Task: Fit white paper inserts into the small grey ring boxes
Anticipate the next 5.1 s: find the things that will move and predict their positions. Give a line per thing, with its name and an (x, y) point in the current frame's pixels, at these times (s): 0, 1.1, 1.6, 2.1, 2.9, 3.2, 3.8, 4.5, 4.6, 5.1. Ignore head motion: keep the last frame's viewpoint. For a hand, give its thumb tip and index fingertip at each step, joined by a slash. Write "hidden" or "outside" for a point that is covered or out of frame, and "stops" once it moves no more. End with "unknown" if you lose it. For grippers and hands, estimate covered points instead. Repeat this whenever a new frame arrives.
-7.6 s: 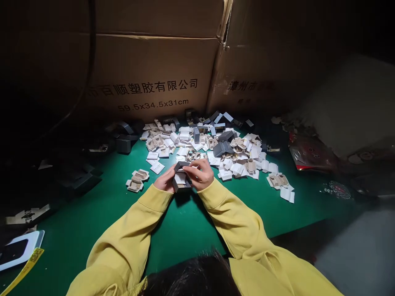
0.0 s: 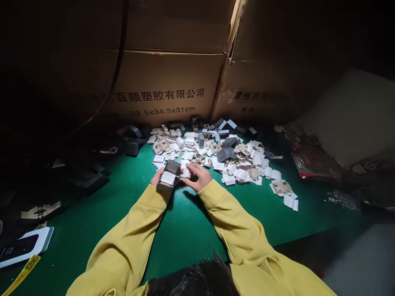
grey ring box: (169, 175) (181, 174) (182, 172) (180, 171) (176, 170) (176, 170) (180, 171) (183, 173) stops
left hand: (168, 168)/(175, 165) (181, 172)/(174, 160) (179, 173)/(175, 160) (178, 172)/(173, 160) (172, 167)/(169, 161) (172, 167)/(169, 161) (178, 172)/(175, 163) (181, 174)/(181, 165) stops
right hand: (184, 179)/(182, 166) (188, 170)/(189, 163) (184, 179)/(184, 170) (183, 182)/(182, 169) (183, 178)/(179, 173) (185, 178)/(180, 172) (186, 177)/(185, 171) (186, 179)/(183, 174) (185, 180)/(182, 175) (182, 181)/(180, 177)

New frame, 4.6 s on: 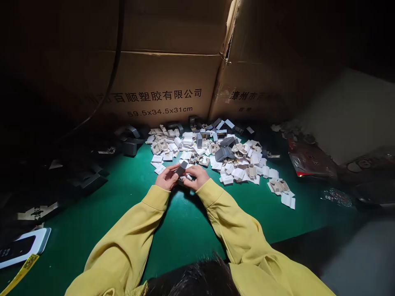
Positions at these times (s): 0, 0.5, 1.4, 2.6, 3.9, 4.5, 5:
grey ring box: (182, 173) (183, 172) (175, 169) (169, 173) (187, 166) (185, 168) (178, 172)
white paper insert: (185, 176) (183, 174) (179, 170) (176, 175) hidden hidden (183, 178)
left hand: (180, 174)/(180, 165) (181, 175)/(181, 167) (171, 168)/(169, 162) (175, 170)/(173, 164) (174, 170)/(167, 174) (171, 169)/(163, 160) (182, 174)/(179, 172)
right hand: (183, 180)/(180, 175) (180, 181)/(178, 177) (179, 176)/(175, 174) (186, 176)/(179, 171) (192, 165)/(190, 170) (190, 166)/(189, 170) (184, 171)/(185, 172)

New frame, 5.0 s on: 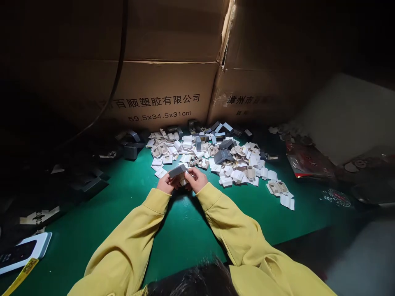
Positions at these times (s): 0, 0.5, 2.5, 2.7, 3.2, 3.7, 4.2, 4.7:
grey ring box: (178, 174) (181, 174) (184, 173) (190, 173) (213, 162) (209, 167) (205, 163) (250, 152)
grey ring box: (198, 143) (198, 143) (198, 143) (198, 143) (198, 143) (198, 143) (201, 140) (193, 153)
white paper insert: (183, 181) (184, 182) hidden hidden (225, 163) hidden hidden hidden
left hand: (182, 177)/(179, 175) (183, 176)/(182, 176) (186, 182)/(181, 169) (190, 182)/(187, 167) (211, 169)/(208, 156) (201, 167)/(201, 154) (202, 145)/(203, 134) (190, 157)/(186, 150)
right hand: (183, 173)/(185, 175) (186, 173)/(190, 181) (180, 181)/(181, 172) (189, 180)/(187, 173) (229, 168)/(228, 154) (218, 167)/(216, 155) (216, 170)/(211, 156) (258, 156)/(262, 150)

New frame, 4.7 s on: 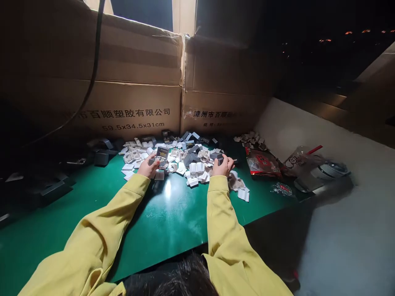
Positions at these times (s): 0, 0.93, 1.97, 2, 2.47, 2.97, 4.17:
grey ring box: (218, 158) (223, 165) stops
grey ring box: (160, 157) (139, 169) (148, 166) (148, 166) (151, 168) hidden (160, 172)
white paper insert: hidden (159, 168) (164, 172) (164, 172) (165, 173) (163, 171) hidden
left hand: (158, 160)/(157, 156) (144, 169)/(143, 165) (145, 170)/(151, 167) stops
right hand: (218, 159)/(222, 154) (160, 165)/(157, 163) (164, 171)/(169, 170) (164, 171)/(169, 169) (164, 174)/(162, 174) (167, 167)/(165, 169) (160, 176)/(162, 178)

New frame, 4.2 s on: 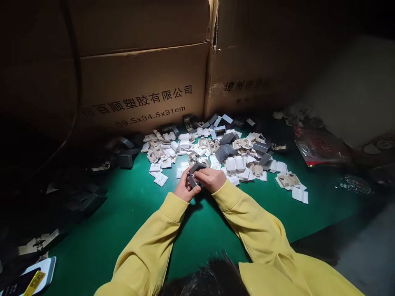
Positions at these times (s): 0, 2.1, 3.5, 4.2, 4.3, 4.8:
grey ring box: (195, 175) (172, 171) (186, 174) (190, 175) (192, 176) (195, 177)
white paper insert: hidden (172, 175) (185, 176) (190, 178) (192, 179) (195, 179)
white paper insert: hidden (185, 174) (194, 167) (192, 168) (193, 169) (200, 167)
left hand: (200, 186)/(194, 166) (167, 168)/(171, 160) (181, 170)/(183, 161) (185, 172)/(186, 164) (187, 174)/(187, 164) (190, 175)/(191, 166)
right hand: (193, 176)/(194, 176) (184, 182)/(184, 178) (199, 168)/(199, 167) (198, 168)/(195, 170) (199, 167)/(196, 169) (198, 167)/(201, 165)

